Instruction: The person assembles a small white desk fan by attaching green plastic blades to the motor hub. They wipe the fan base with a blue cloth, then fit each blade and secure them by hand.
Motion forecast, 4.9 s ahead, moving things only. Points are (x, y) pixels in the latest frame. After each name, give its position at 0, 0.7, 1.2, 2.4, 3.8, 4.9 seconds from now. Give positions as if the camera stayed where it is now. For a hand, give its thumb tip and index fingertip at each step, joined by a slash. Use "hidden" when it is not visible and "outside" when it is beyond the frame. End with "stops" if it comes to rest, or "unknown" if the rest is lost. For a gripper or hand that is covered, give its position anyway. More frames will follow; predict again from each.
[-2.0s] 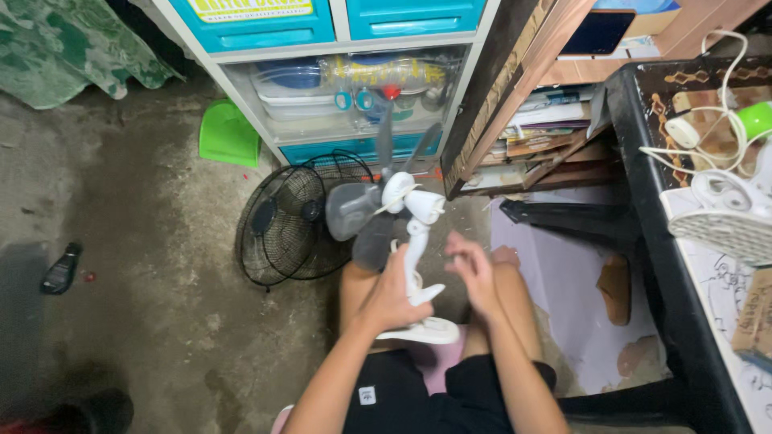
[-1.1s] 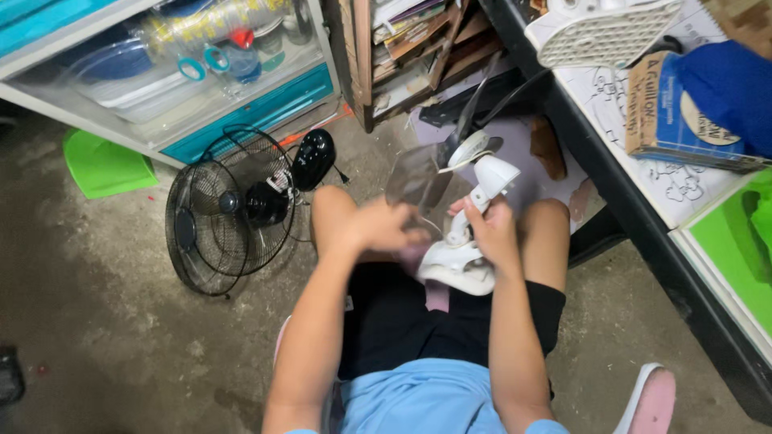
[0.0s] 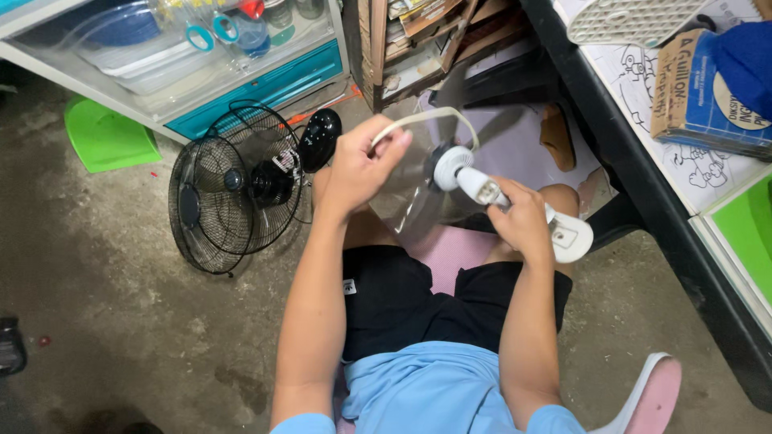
white clip fan with grey blades: (476, 183) (506, 208) (517, 169) (512, 164) (485, 169) (462, 180)
left hand: (409, 140)/(401, 143) (370, 141)/(364, 141) (380, 120)/(373, 130) (435, 171)/(441, 145) (418, 153)/(418, 109) (413, 196)/(410, 182)
right hand: (493, 202)/(488, 177) (505, 216)/(510, 192) (513, 176)/(534, 171) (503, 175)/(502, 175) (477, 192)/(491, 174) (456, 187)/(473, 171)

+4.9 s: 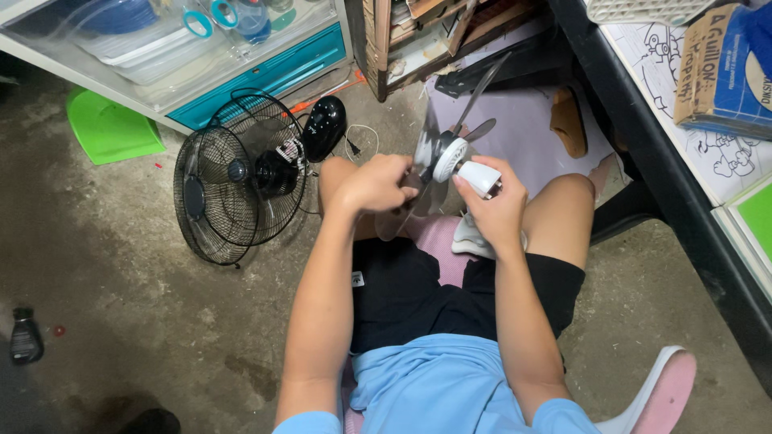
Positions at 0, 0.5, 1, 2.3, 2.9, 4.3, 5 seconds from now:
white clip fan with grey blades: (464, 172) (467, 168) (451, 188) (429, 193) (435, 205) (457, 213) (462, 211)
left hand: (415, 190)/(411, 176) (444, 187)/(424, 178) (438, 210)/(422, 218) (423, 217)/(410, 228) (427, 233)/(414, 242) (431, 252)/(399, 242) (457, 260)/(456, 237)
right hand: (458, 180)/(475, 164) (469, 152)/(489, 156) (432, 159)/(445, 151) (413, 158)/(423, 152) (431, 184)/(439, 180) (458, 194)/(465, 197) (464, 176)/(474, 186)

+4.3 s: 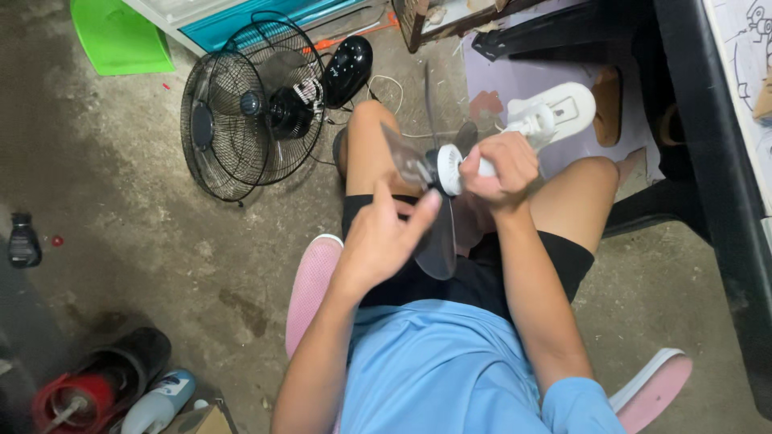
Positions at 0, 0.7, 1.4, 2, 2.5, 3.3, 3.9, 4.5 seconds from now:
white clip fan with grey blades: (468, 166) (473, 167) (441, 166) (466, 146) (544, 140) (507, 137) (534, 141) (518, 143)
left hand: (433, 204)/(400, 191) (457, 220)/(460, 196) (416, 223)/(435, 207) (383, 187)/(432, 165) (467, 209)/(472, 152) (424, 150)/(400, 117) (448, 238)/(443, 225) (437, 181)/(441, 113)
right hand: (473, 146)/(480, 150) (484, 127)/(492, 140) (438, 177)/(451, 144) (460, 158)/(489, 133) (570, 126)/(562, 122) (485, 147)/(529, 133) (508, 142)/(552, 123) (493, 141)/(532, 122)

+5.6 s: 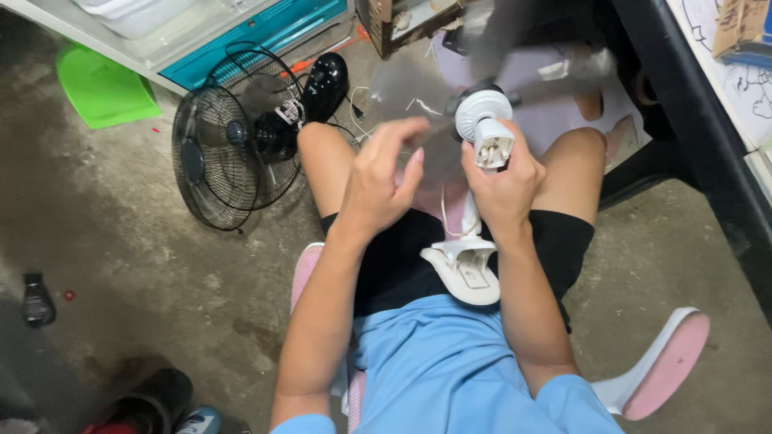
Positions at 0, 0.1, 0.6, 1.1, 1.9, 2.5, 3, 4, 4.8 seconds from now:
white clip fan with grey blades: (489, 140) (482, 140) (489, 138) (485, 137) (475, 139) (480, 144) (486, 148) (478, 138) (466, 82)
left hand: (418, 157)/(418, 128) (418, 156)/(405, 102) (441, 194)/(433, 191) (453, 243)/(443, 251) (432, 203)/(422, 201) (454, 210)/(439, 196) (454, 231)/(428, 210) (460, 209)/(457, 178) (409, 185)/(405, 170)
right hand: (465, 143)/(497, 120) (463, 144)/(495, 120) (469, 142)/(503, 118) (465, 143)/(497, 118) (459, 147)/(492, 119) (461, 149)/(490, 123) (471, 155)/(503, 133) (459, 201)/(459, 186) (457, 112)/(477, 113)

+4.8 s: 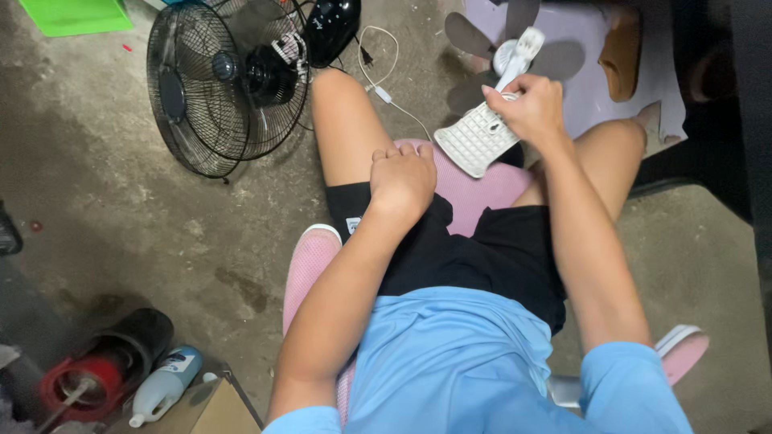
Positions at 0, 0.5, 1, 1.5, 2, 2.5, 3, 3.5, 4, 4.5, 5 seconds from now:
white clip fan with grey blades: (513, 70) (492, 65) (466, 115) (509, 92) (467, 81) (468, 60) (482, 56) stops
white clip fan with green hub: hidden hidden hidden hidden hidden hidden hidden hidden outside (471, 84) (515, 141)
left hand: (419, 175)/(416, 155) (420, 179)/(417, 156) (420, 179)/(417, 158) (431, 185)/(413, 161) (440, 184)/(421, 156) (436, 185)/(419, 158) (496, 134)/(506, 83) (523, 173)/(540, 158) (492, 110)/(504, 87) (441, 59)/(465, 10) (502, 185)/(552, 79)
right hand: (487, 94)/(509, 98) (474, 107)/(497, 105) (467, 120)/(482, 129) (498, 102)/(513, 101) (443, 142)/(450, 114) (438, 130)/(446, 105) (586, 60)/(615, 31) unknown

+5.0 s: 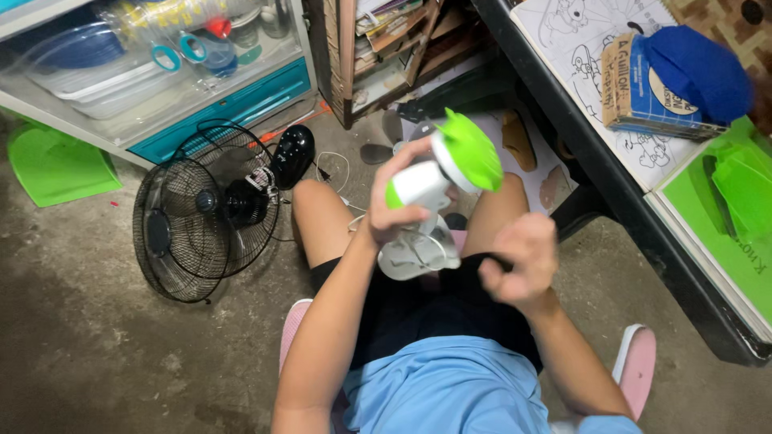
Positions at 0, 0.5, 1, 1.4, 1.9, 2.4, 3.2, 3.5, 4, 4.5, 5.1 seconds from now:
white clip fan with green hub: (428, 187) (470, 219) (458, 221) (458, 217) (444, 205) (441, 194) (441, 205) (443, 208) (446, 218) (449, 224) (451, 226)
green plastic fan blade: (745, 193) (745, 193) (745, 193) (722, 199) (758, 238) (503, 236) (497, 254) (501, 270) (497, 278) (497, 289) (495, 288)
left hand: (426, 216)/(440, 146) (464, 249)/(481, 182) (470, 243)/(471, 198) (474, 246)/(466, 191) (469, 229)/(433, 176) (472, 217)/(423, 172) (472, 236)/(438, 156) (466, 246)/(452, 161) (465, 255)/(459, 184) (457, 264)/(464, 194) (460, 264)/(468, 195)
right hand: (475, 271)/(492, 242) (483, 240)/(515, 192) (655, 200)/(686, 183) (695, 224)/(713, 215) (731, 213)/(738, 214) (505, 243)/(522, 237) (499, 262)/(514, 244) (499, 266)/(504, 242) (495, 275)/(493, 251) (492, 279)/(485, 262) (489, 270)/(484, 260)

